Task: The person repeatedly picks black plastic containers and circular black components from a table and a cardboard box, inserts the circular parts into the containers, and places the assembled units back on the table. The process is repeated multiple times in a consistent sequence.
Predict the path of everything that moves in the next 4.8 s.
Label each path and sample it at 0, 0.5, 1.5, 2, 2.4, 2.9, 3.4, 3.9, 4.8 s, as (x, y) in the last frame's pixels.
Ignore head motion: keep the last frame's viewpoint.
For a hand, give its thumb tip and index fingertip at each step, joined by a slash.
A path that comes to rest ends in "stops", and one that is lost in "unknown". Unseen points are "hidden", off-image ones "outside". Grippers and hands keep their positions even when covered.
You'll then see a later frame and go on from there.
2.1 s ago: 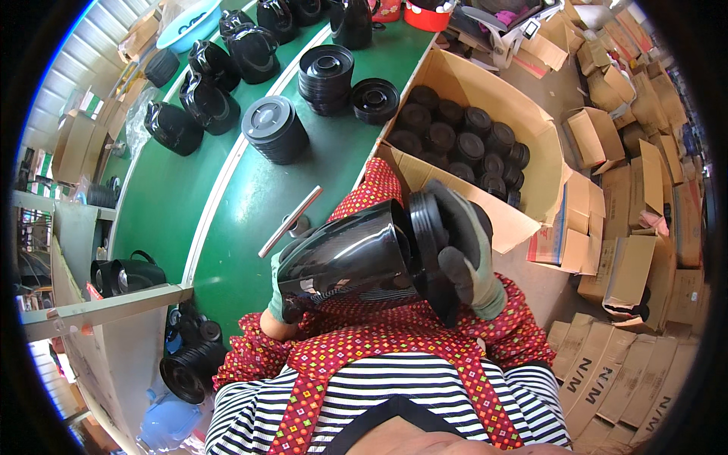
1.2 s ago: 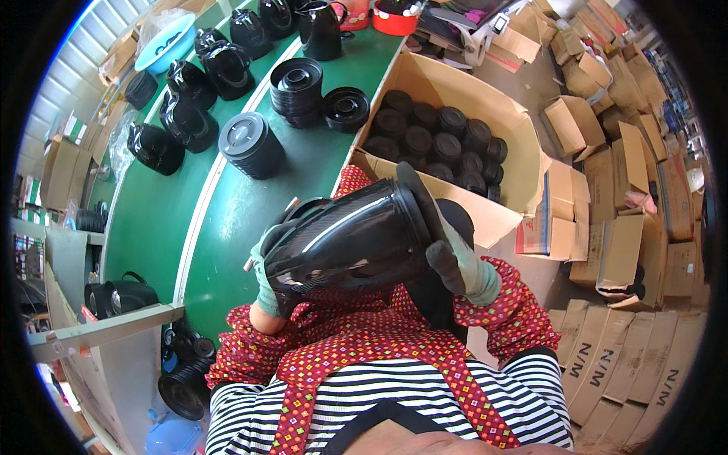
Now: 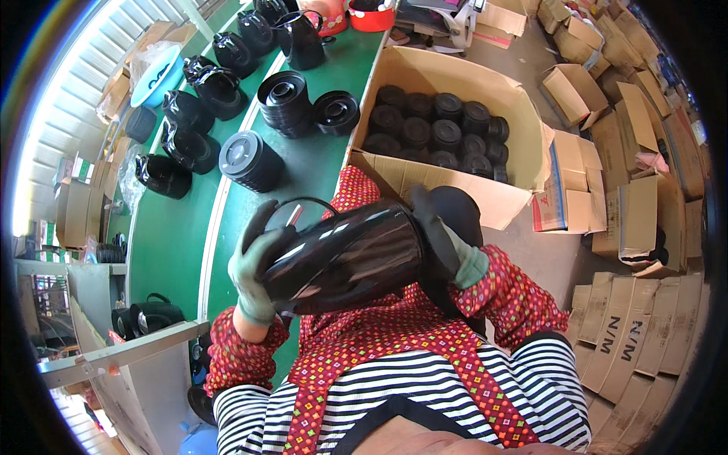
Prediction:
glossy black plastic jug: (345, 257) (342, 263) (340, 237) (327, 258) (355, 234) (359, 231) (412, 245) (386, 260) (385, 256)
round black base cap: (425, 241) (419, 254) (412, 215) hidden hidden hidden (432, 190) (376, 221) (379, 215)
metal T-handle wrench: (292, 218) (292, 218) (292, 218) (292, 218) (292, 218) (292, 218) (292, 218) (295, 208) (376, 135)
left hand: (306, 258)/(285, 231) (312, 260)/(307, 233) (315, 250)/(310, 216) (306, 241)/(292, 197) (338, 286)/(351, 230) (353, 276)/(355, 231) (329, 293)/(297, 244) (285, 247)/(279, 217) (467, 238)/(463, 207)
right hand: (406, 196)/(382, 194) (434, 205)/(385, 189) (423, 224)/(397, 174) (357, 289)/(329, 225) (394, 257)/(362, 216) (389, 270)/(362, 227) (418, 201)/(419, 183) (394, 226)/(375, 207) (384, 200)/(366, 185)

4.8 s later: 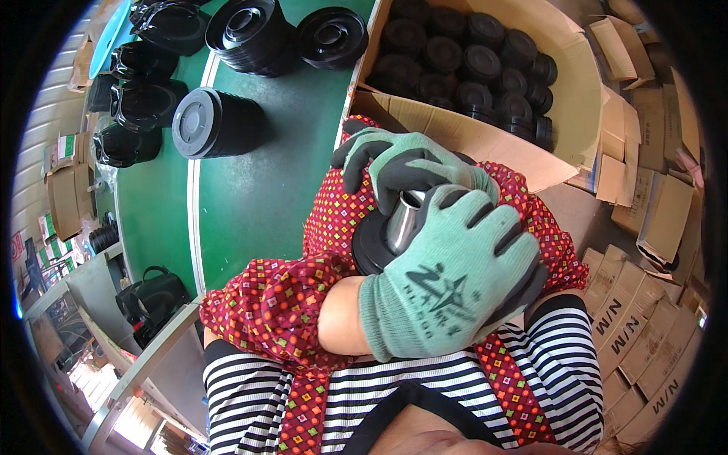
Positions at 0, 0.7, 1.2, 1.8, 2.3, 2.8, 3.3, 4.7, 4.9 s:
metal T-handle wrench: (407, 210) (388, 257) (397, 209) (409, 211) (404, 208) (407, 213) (404, 218) (397, 232) (418, 223)
left hand: (510, 303)/(518, 256) (414, 299)/(419, 167) (378, 234)/(390, 184) (389, 194)/(409, 153) (378, 186)/(391, 155) (376, 192)/(386, 158) (367, 206)/(381, 161) (392, 318)/(412, 282) (422, 317)/(433, 275)
right hand: (405, 211)/(378, 191) (398, 221)/(396, 181) (407, 249)/(415, 176) (407, 232)/(432, 169) (402, 222)/(419, 168) (418, 216)/(423, 177) (363, 180)/(331, 127) (395, 212)/(379, 189) (392, 210)/(370, 190)

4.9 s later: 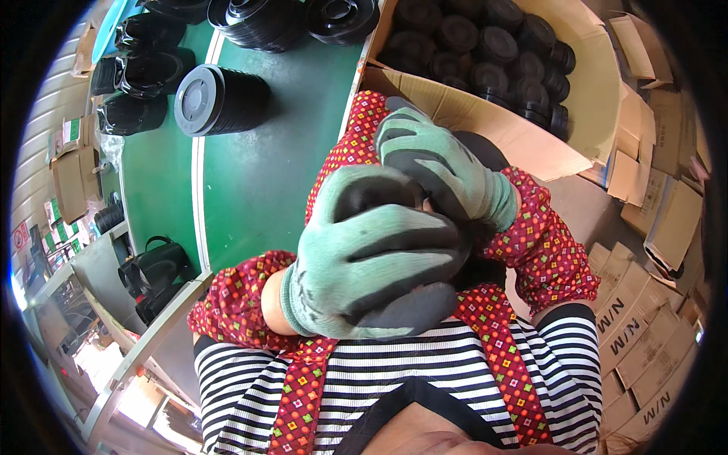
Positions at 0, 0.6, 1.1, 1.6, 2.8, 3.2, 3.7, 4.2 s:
glossy black plastic jug: (403, 278) (403, 278) (403, 278) (403, 278) (216, 213) (151, 140) stops
metal T-handle wrench: (425, 205) (437, 192) (428, 188) (435, 182) hidden (265, 208) stops
left hand: (425, 304)/(438, 261) (338, 280)/(377, 257) (393, 234)/(394, 163) (390, 187)/(414, 147) (257, 275)/(250, 248) (155, 140)/(163, 146) (166, 242)/(149, 263) (201, 252)/(180, 252)
right hand: (398, 189)/(376, 168) (431, 217)/(419, 164) (413, 228)/(419, 164) (412, 215)/(451, 168) (307, 105)/(287, 115) (311, 175)/(303, 154) (307, 200)/(292, 181) (214, 224)/(213, 145)

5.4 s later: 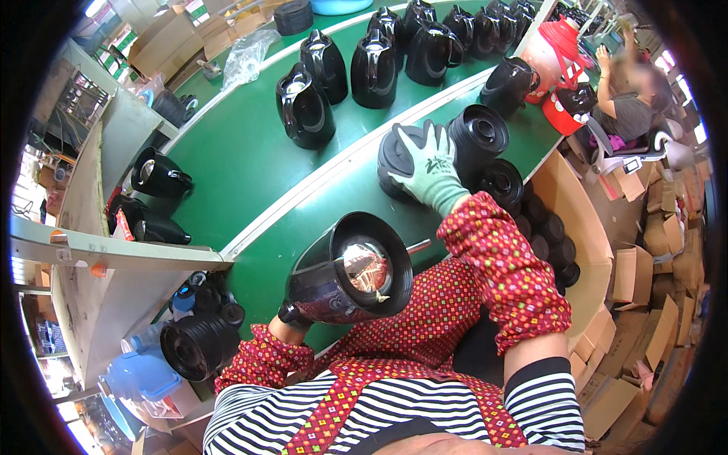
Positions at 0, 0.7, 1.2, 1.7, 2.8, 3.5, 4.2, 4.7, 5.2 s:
metal T-handle wrench: (417, 247) (417, 247) (417, 247) (417, 247) (417, 247) (417, 247) (417, 247) (417, 247) (387, 250)
glossy black plastic jug: (345, 273) (393, 291) (454, 325) (476, 354) (478, 341) (471, 330) (498, 342) (501, 335) (468, 370)
round black base cap: (406, 151) (465, 291) (505, 321) (519, 352) (520, 362) (519, 343) hidden hidden (487, 334)
left hand: (360, 295)/(367, 257) (397, 289)/(416, 270) (410, 292)/(399, 236) (431, 322)/(449, 269) (431, 281)/(447, 269) (426, 279)/(433, 264) (434, 357)/(498, 331) (458, 363)/(492, 335) (355, 274)/(371, 228)
right hand: (393, 176)/(399, 130) (452, 327)/(472, 246) (516, 292)/(475, 279) (539, 305)/(487, 288) (527, 352)/(529, 302) (528, 328)/(526, 299) (477, 370)/(504, 334) (532, 348)/(538, 306) (479, 332)/(495, 320)

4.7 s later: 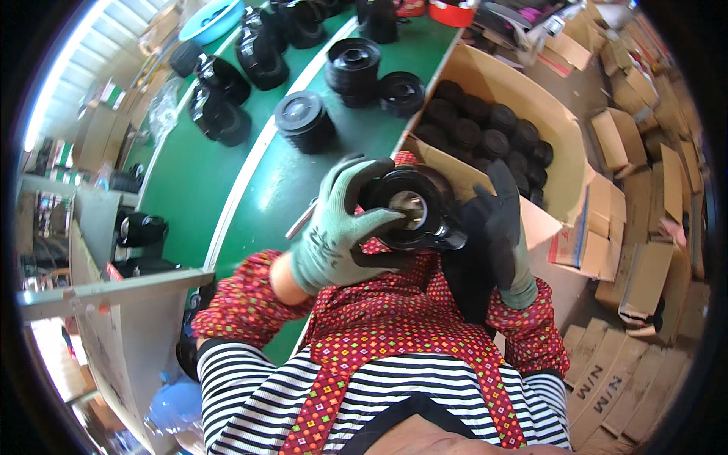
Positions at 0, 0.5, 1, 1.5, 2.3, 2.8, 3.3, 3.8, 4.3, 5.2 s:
metal T-handle wrench: (301, 222) (324, 199) (393, 169) (443, 180) (441, 185) (429, 199) (430, 204) (431, 209) (446, 192) (448, 201)
glossy black plastic jug: (412, 209) (434, 272) (439, 251) stops
round black base cap: hidden (438, 229) (442, 208) stops
left hand: (400, 262)/(406, 215) (311, 233)/(301, 186) (366, 201)/(374, 156) (481, 244)/(495, 221) (483, 265)/(494, 235) (429, 249)/(436, 242) (441, 220)/(435, 154) (398, 215)/(428, 185) (427, 187)/(440, 174) (425, 202)/(427, 198)
right hand: (481, 219)/(474, 177) (430, 231)/(444, 213) (442, 179)/(422, 148) (427, 197)/(421, 176) (430, 196)/(420, 176) (425, 203)/(413, 184) (407, 195)/(404, 178) (443, 218)/(452, 181) (448, 206)/(459, 179) (438, 215)/(459, 193)

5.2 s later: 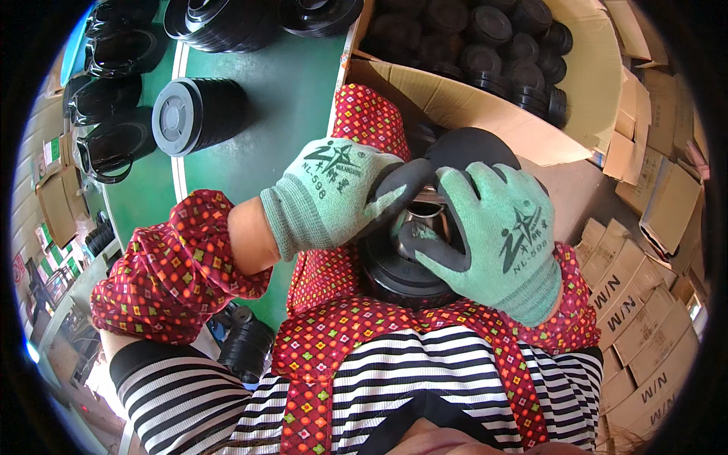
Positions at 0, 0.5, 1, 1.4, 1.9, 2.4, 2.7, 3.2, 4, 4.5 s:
metal T-handle wrench: (425, 205) (433, 190) (272, 146) (263, 210) (263, 210) (263, 210) (263, 210) hidden hidden hidden
glossy black plastic jug: (409, 291) (409, 291) (403, 284) (386, 183) (142, 202) (100, 188) stops
round black base cap: (405, 266) (405, 266) (404, 234) (441, 77) hidden hidden hidden hidden hidden hidden
left hand: (391, 200)/(397, 176) (403, 177)/(414, 150) (259, 172)/(255, 178) (311, 249)/(256, 198) (146, 228)/(149, 217) (107, 224)/(112, 226) (277, 121)/(257, 57) (427, 69)/(399, 41) (428, 67)/(383, 41) (442, 56)/(397, 25)
right hand: (412, 235)/(445, 185) (419, 223)/(461, 171) (417, 257)/(419, 206) (498, 105)/(458, 72) (332, 157)/(318, 146) (575, 88)/(553, 81) (482, 29)/(470, 37) (395, 54)/(396, 56) (391, 56)/(391, 61) (409, 32)/(395, 38)

